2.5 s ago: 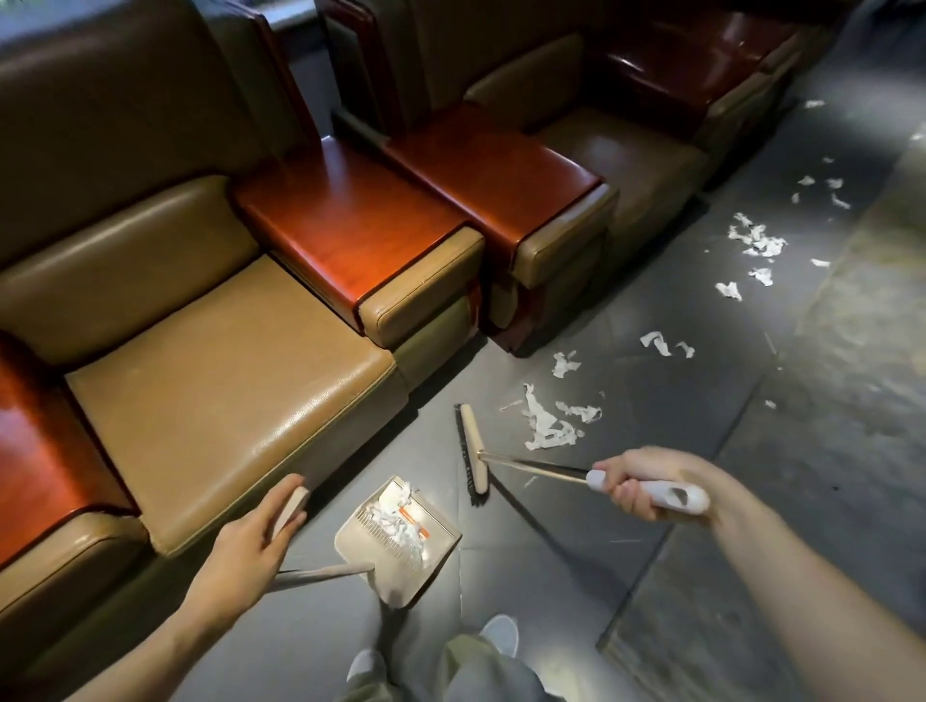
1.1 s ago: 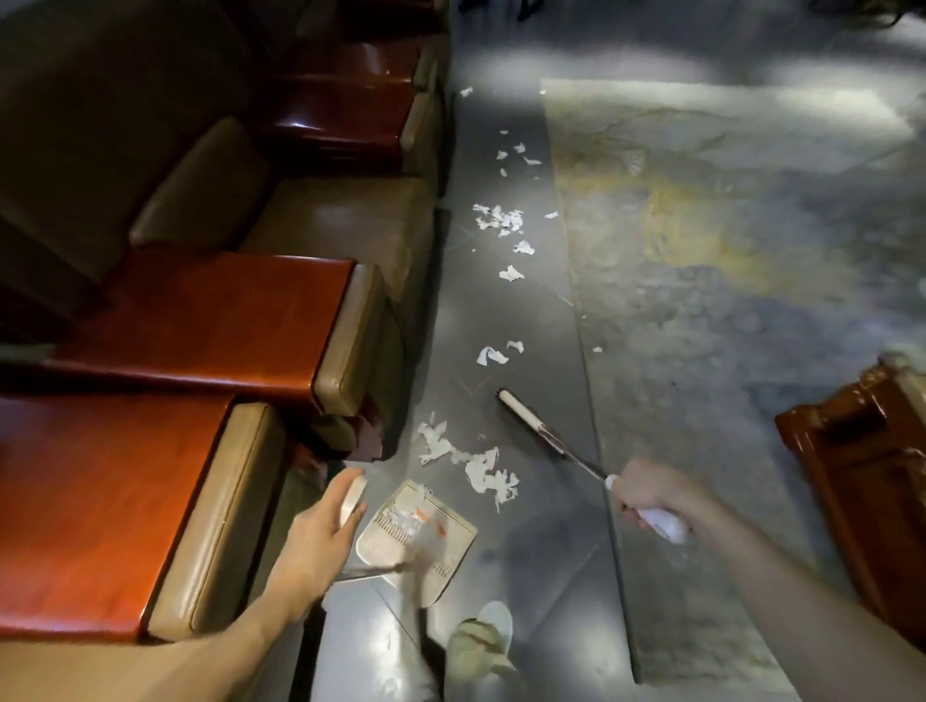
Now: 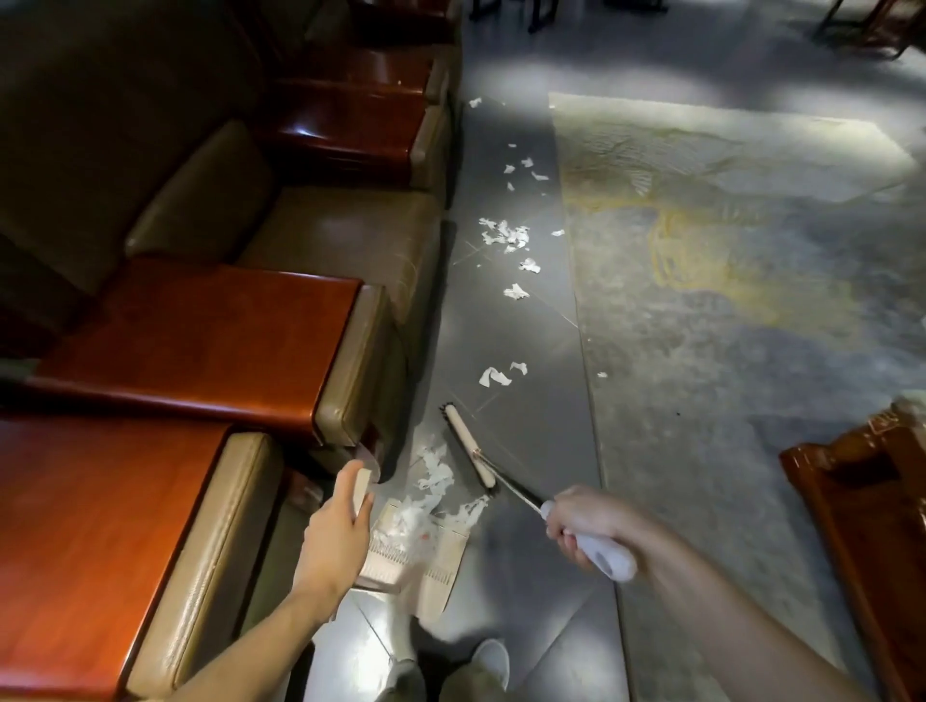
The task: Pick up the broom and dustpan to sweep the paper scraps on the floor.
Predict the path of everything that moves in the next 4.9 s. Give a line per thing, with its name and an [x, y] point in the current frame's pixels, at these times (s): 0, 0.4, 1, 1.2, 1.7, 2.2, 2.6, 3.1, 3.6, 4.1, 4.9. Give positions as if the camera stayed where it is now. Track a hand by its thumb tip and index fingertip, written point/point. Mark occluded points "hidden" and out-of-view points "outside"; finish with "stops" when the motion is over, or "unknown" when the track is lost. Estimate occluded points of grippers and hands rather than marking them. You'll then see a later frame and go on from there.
broom with white grip and metal shaft: [518, 491] [461, 476] [509, 493] [527, 475] [473, 535] [503, 645] [400, 654] outside outside [722, 421] [625, 93]
beige long-handled dustpan: [412, 557] [401, 534] [405, 541] [402, 551] [389, 562] [364, 686] outside outside [455, 676] [585, 389] [560, 105]
clump of torn white paper: [451, 507] [430, 482] [406, 514] [402, 517] [392, 525] [358, 565] [332, 631] [336, 639] [424, 495] [499, 372] [498, 205]
left hand: [374, 494]/[367, 459] [364, 458]/[362, 428] [370, 477]/[368, 446] [367, 485]/[366, 453] [355, 489]/[349, 451] [308, 607]/[293, 567] outside outside [377, 608]/[361, 586] [507, 336]/[491, 334] [530, 70]/[522, 80]
right hand: [559, 536]/[555, 529] [491, 518]/[488, 525] [564, 527]/[555, 517] [573, 511]/[568, 503] [507, 584]/[505, 605] [579, 686]/[551, 684] [460, 681]/outside outside outside [788, 470]/[762, 469] [643, 111]/[633, 107]

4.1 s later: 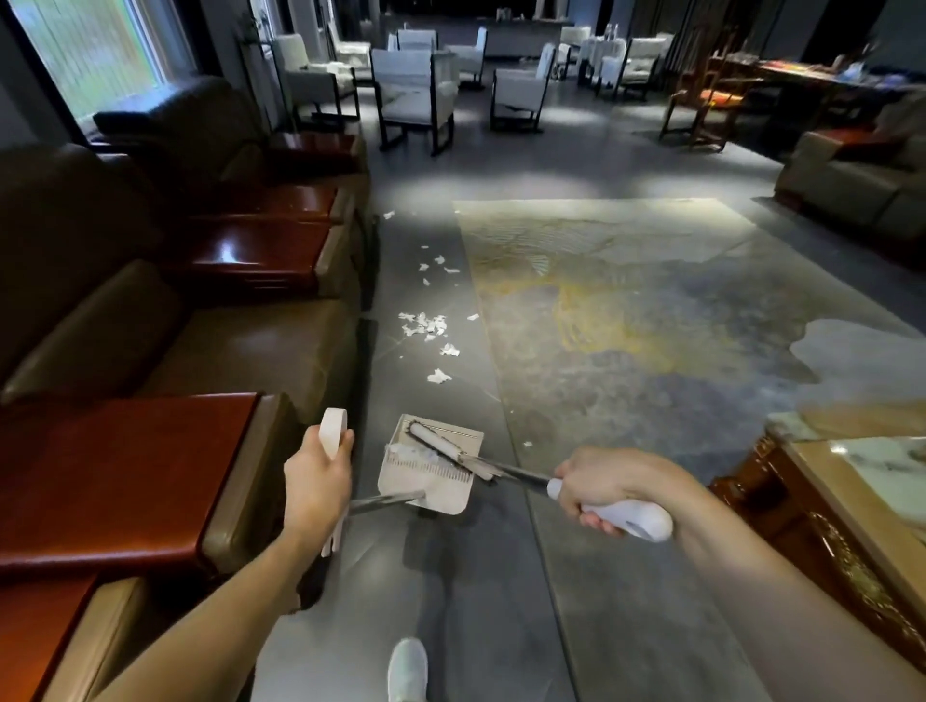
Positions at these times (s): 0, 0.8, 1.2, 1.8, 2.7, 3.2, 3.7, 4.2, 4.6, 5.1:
broom with white grip and metal shaft: [521, 476] [464, 209] [471, 170] [474, 145] [456, 91] [432, 75] [390, 70] [351, 61] [332, 55] [329, 53]
beige long-handled dustpan: [428, 466] [419, 221] [436, 172] [446, 134] [435, 87] [411, 76] [371, 68] [334, 56] [313, 49] [302, 54]
clump of torn white paper: [417, 457] [407, 289] [410, 249] [418, 210] [403, 150] [376, 141] [331, 133] [290, 117] [268, 108] [266, 118]
left hand: [345, 429]/[335, 429] [389, 198]/[385, 205] [411, 156]/[408, 162] [429, 122]/[424, 126] [422, 76]/[416, 80] [400, 68]/[397, 71] [361, 60]/[358, 63] [327, 50]/[326, 53] [311, 48]/[309, 48] [312, 62]/[310, 61]
right hand: [573, 511]/[559, 515] [480, 221]/[473, 219] [487, 187]/[481, 188] [493, 155]/[486, 155] [469, 96]/[463, 97] [446, 80]/[441, 81] [405, 72]/[398, 75] [366, 64]/[358, 65] [346, 57]/[338, 58] [342, 55]/[335, 55]

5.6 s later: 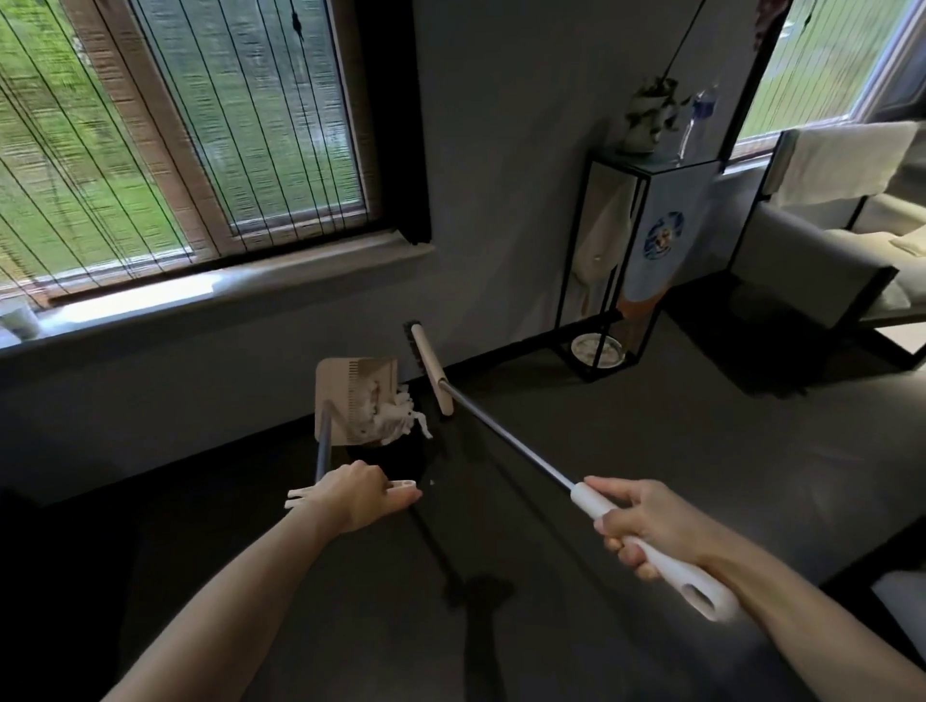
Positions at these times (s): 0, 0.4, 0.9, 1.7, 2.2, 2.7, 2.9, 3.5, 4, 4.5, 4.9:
broom with white grip and metal shaft: [528, 453] [538, 448] [532, 435] [509, 448] [488, 489] outside outside hidden hidden hidden hidden
beige long-handled dustpan: [354, 402] [373, 396] [364, 376] [351, 354] [292, 452] outside hidden hidden hidden hidden hidden
left hand: [420, 488]/[381, 508] [442, 473]/[396, 465] [424, 512]/[379, 486] [406, 521]/[365, 481] [345, 536]/[288, 513] outside unknown
right hand: [595, 529]/[577, 476] [600, 525]/[585, 472] [589, 503]/[576, 458] [568, 517]/[553, 469] [544, 549]/[524, 495] outside outside unknown

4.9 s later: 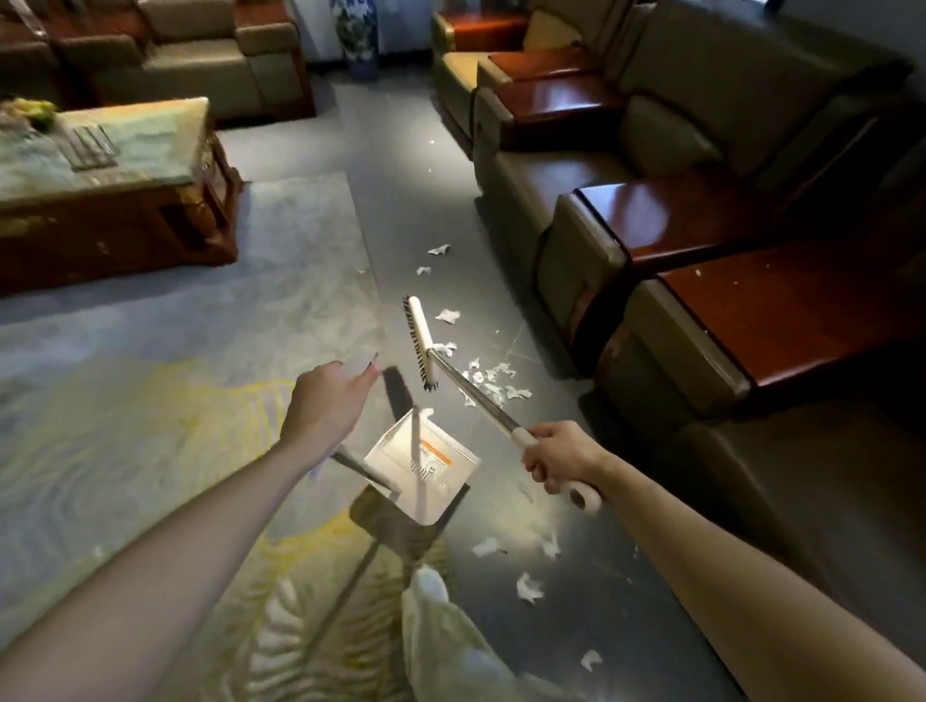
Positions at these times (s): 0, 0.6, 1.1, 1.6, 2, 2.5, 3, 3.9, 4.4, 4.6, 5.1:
broom with white grip and metal shaft: [488, 405] [360, 199] [352, 138] [363, 72] [371, 40] [391, 28] [370, 18] [372, 17] outside [381, 7] outside
beige long-handled dustpan: [421, 466] [301, 213] [299, 125] [324, 72] [333, 31] [352, 2] [357, 3] [373, 1] outside [386, 2] [394, 2]
left hand: [376, 356]/[356, 400] [272, 133]/[262, 152] [297, 73]/[286, 86] [317, 26]/[307, 41] outside/[321, 5] outside outside outside outside outside outside
right hand: [530, 460]/[517, 452] [380, 226]/[368, 226] [356, 153]/[351, 157] [367, 84]/[365, 81] [371, 48]/[372, 49] [388, 33]/[388, 36] [357, 19]/[362, 25] [360, 18]/[360, 19] [365, 2]/outside [368, 11]/[368, 4] outside

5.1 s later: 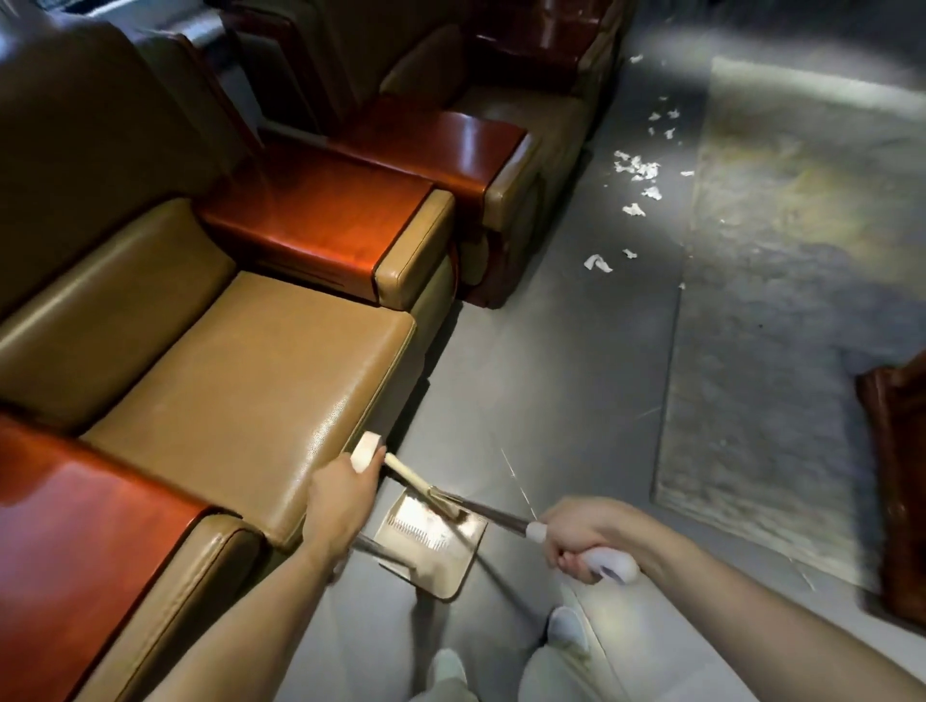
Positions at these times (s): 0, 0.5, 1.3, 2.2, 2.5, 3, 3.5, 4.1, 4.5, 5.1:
broom with white grip and metal shaft: [495, 515] [599, 366] [687, 189] [727, 122] [727, 100] [695, 111] [719, 59] [745, 50] [732, 44] [742, 19]
beige long-handled dustpan: [430, 541] [510, 398] [640, 195] [656, 135] [662, 130] [654, 129] [666, 99] [697, 60] [699, 52] [689, 40]
curled white paper scrap: [598, 263] [598, 263] [598, 263] [598, 263] [598, 263] [677, 102] hidden hidden hidden hidden
small white paper scrap: [629, 253] [629, 253] [629, 253] [689, 108] [680, 102] hidden hidden hidden hidden hidden
left hand: [381, 439]/[368, 478] [467, 334]/[454, 363] [618, 148]/[602, 168] [637, 106]/[627, 119] [644, 98]/[630, 113] [637, 92]/[626, 104] [656, 60]/[642, 77] [681, 35]/[672, 48] [687, 27]/[678, 41] [673, 19]/[665, 31]
right hand: [556, 565]/[546, 555] [637, 404]/[621, 398] [706, 217]/[698, 220] [736, 141]/[741, 127] [744, 118]/[737, 114] [711, 133]/[714, 124] [735, 76]/[742, 61] [762, 63]/[758, 62] [756, 51]/[751, 49] [759, 26]/[753, 27]

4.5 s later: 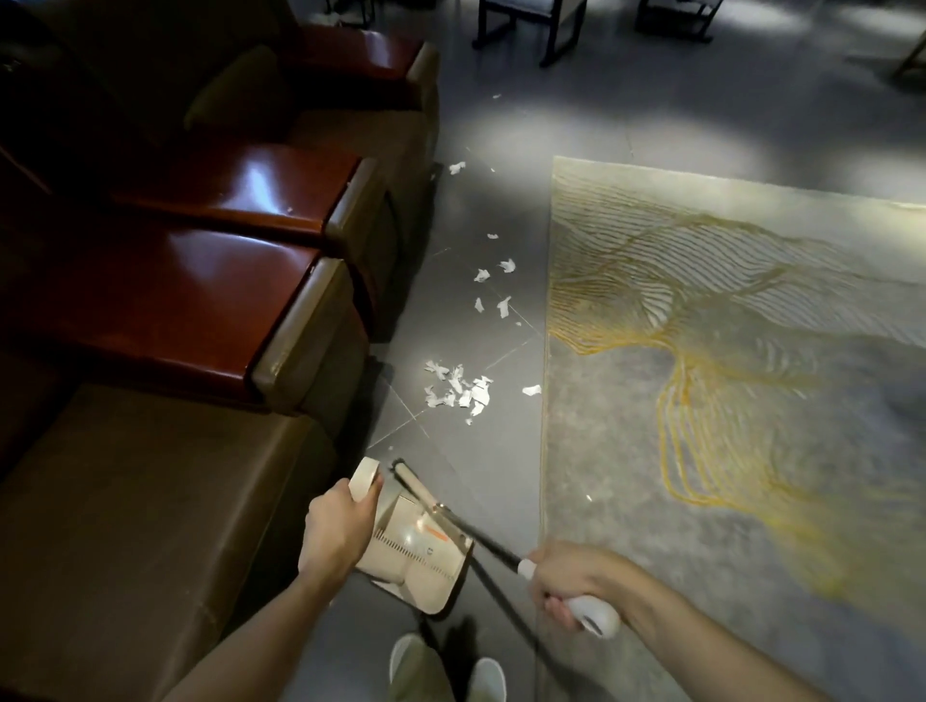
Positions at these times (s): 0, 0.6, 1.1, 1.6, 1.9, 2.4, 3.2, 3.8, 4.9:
broom with white grip and metal shaft: [489, 544] [512, 419] [574, 429] [580, 530] [593, 542] [539, 521] outside outside [447, 509]
beige long-handled dustpan: [414, 553] [397, 487] [417, 481] [443, 541] [410, 556] [404, 552] [398, 662] outside [293, 613]
left hand: [378, 471]/[367, 501] [350, 432]/[338, 455] [389, 417]/[376, 432] [420, 464]/[402, 473] [407, 475]/[388, 482] [378, 480]/[366, 484] [387, 565]/[367, 568] [303, 701]/[285, 693] [239, 528]/[228, 550]
right hand: [546, 603]/[532, 596] [551, 461]/[538, 452] [604, 486]/[598, 473] [583, 596]/[575, 586] [623, 610]/[623, 601] [555, 572]/[548, 563] outside outside [472, 559]/[461, 554]

